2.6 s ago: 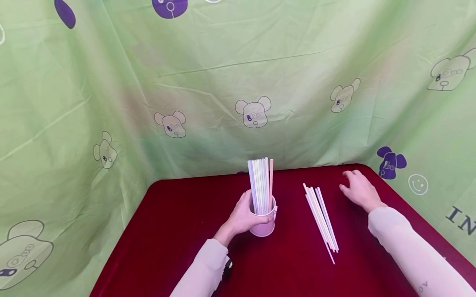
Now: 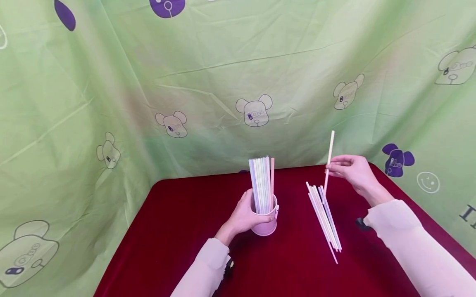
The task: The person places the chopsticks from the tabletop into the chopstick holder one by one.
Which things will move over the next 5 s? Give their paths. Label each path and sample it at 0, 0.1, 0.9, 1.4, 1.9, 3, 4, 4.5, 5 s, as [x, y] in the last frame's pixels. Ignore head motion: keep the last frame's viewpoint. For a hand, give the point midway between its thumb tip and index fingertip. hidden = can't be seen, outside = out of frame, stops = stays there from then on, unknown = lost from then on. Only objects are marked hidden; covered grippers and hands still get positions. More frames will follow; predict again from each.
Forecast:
peach straw-like chopstick: [329, 163] [322, 158] [281, 170] [272, 184] stops
cream straw-like chopstick: [332, 218] [332, 218] [332, 218] [332, 218] [332, 218] [332, 218] [328, 215] [307, 188] [288, 163]
right hand: [335, 165] [328, 161] [285, 177] [278, 193] [295, 181] [335, 196] [333, 197] [315, 168] [298, 151]

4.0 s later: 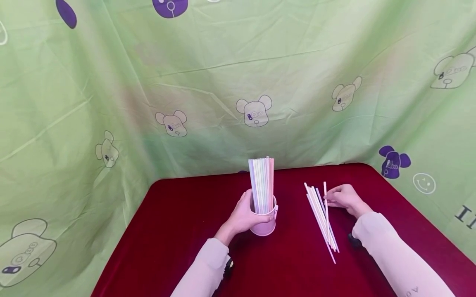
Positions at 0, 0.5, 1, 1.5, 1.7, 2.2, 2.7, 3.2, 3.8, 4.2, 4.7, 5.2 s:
cream straw-like chopstick: [326, 215] [306, 188] [287, 163] [270, 185] stops
lavender straw-like chopstick: [328, 220] [328, 220] [328, 220] [328, 220] [328, 220] [328, 220] [328, 220] [331, 220] [315, 202] [300, 176] [285, 171] [274, 184]
right hand: [332, 197] [315, 168] [298, 151] [277, 183] [279, 181] [306, 181] [328, 197] [333, 204] [323, 184] [313, 159] [296, 161] [279, 184]

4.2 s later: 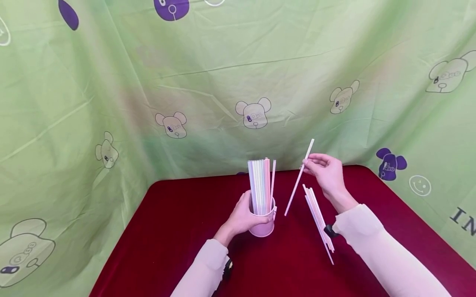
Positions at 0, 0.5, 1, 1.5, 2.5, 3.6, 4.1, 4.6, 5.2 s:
lavender straw-like chopstick: [299, 177] [284, 172] [273, 185] [274, 184] [274, 184] [274, 184] [274, 184] [274, 184] hidden
pale green straw-like chopstick: [322, 219] [322, 219] [322, 219] [322, 219] [322, 219] [316, 212] [294, 182] [279, 173] [269, 185]
right hand: [311, 160] [294, 162] [278, 185] [297, 177] [326, 200] [318, 195] [301, 164] [287, 162] [277, 185]

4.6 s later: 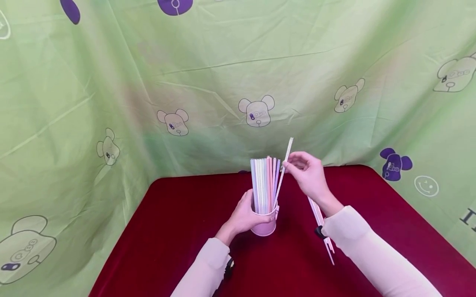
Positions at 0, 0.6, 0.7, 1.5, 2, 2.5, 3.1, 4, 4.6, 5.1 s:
pale green straw-like chopstick: [283, 172] [272, 184] [272, 184] hidden hidden hidden hidden hidden hidden hidden
pale pink straw-like chopstick: [324, 221] [324, 221] [324, 221] [324, 221] [324, 221] [328, 221] [304, 189] [276, 169] [274, 176] [273, 184]
right hand: [291, 161] [280, 184] [283, 182] [321, 194] [325, 203] [328, 205] [312, 171] [281, 159] [279, 169] [280, 186]

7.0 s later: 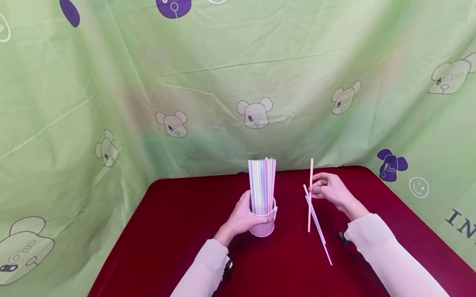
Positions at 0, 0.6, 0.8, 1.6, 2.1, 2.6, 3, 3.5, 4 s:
orange straw-like chopstick: [310, 196] [286, 165] [281, 167] [273, 186] stops
cream straw-like chopstick: [315, 214] [315, 214] [315, 214] [315, 214] [315, 214] [315, 214] [315, 214] [320, 213] [300, 171]
right hand: [317, 186] [291, 164] [285, 167] [278, 192] [304, 187] [320, 204] [319, 206] [323, 206] [306, 166]

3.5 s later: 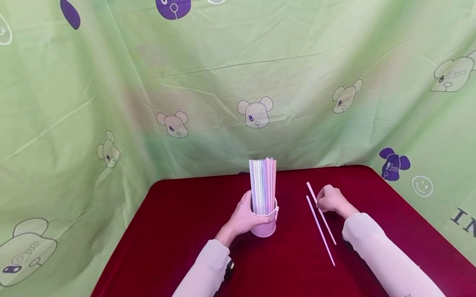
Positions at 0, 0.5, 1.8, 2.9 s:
cream straw-like chopstick: [321, 213] [301, 171] hidden hidden
right hand: [324, 206] [307, 166] [287, 185] unknown

